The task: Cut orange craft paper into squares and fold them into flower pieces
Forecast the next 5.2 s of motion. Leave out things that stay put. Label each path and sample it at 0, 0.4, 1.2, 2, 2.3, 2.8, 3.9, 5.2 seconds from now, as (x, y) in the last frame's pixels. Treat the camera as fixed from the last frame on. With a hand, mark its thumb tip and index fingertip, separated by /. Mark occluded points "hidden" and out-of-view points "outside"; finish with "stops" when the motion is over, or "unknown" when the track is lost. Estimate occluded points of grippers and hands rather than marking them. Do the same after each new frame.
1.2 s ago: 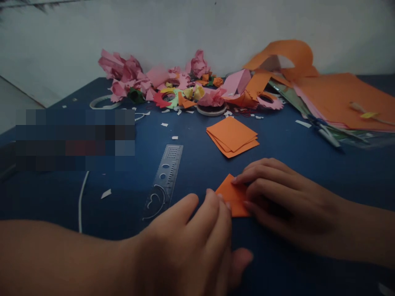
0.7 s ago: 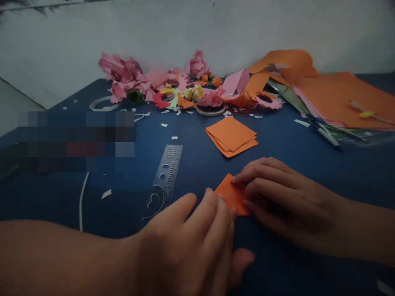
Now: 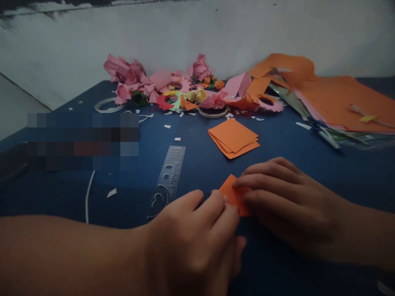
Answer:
left hand: (240, 228)/(235, 229) (238, 226)/(231, 235) (231, 186)/(228, 219) (241, 221)/(227, 223) (235, 214)/(228, 217) (231, 211)/(219, 225) (222, 197)/(219, 209) (218, 194)/(204, 204)
right hand: (257, 206)/(248, 207) (269, 235)/(274, 241) (256, 273)/(218, 215) (254, 229)/(264, 225) (255, 216)/(259, 219) (257, 220)/(267, 215) (255, 200)/(256, 206) (269, 200)/(242, 207)

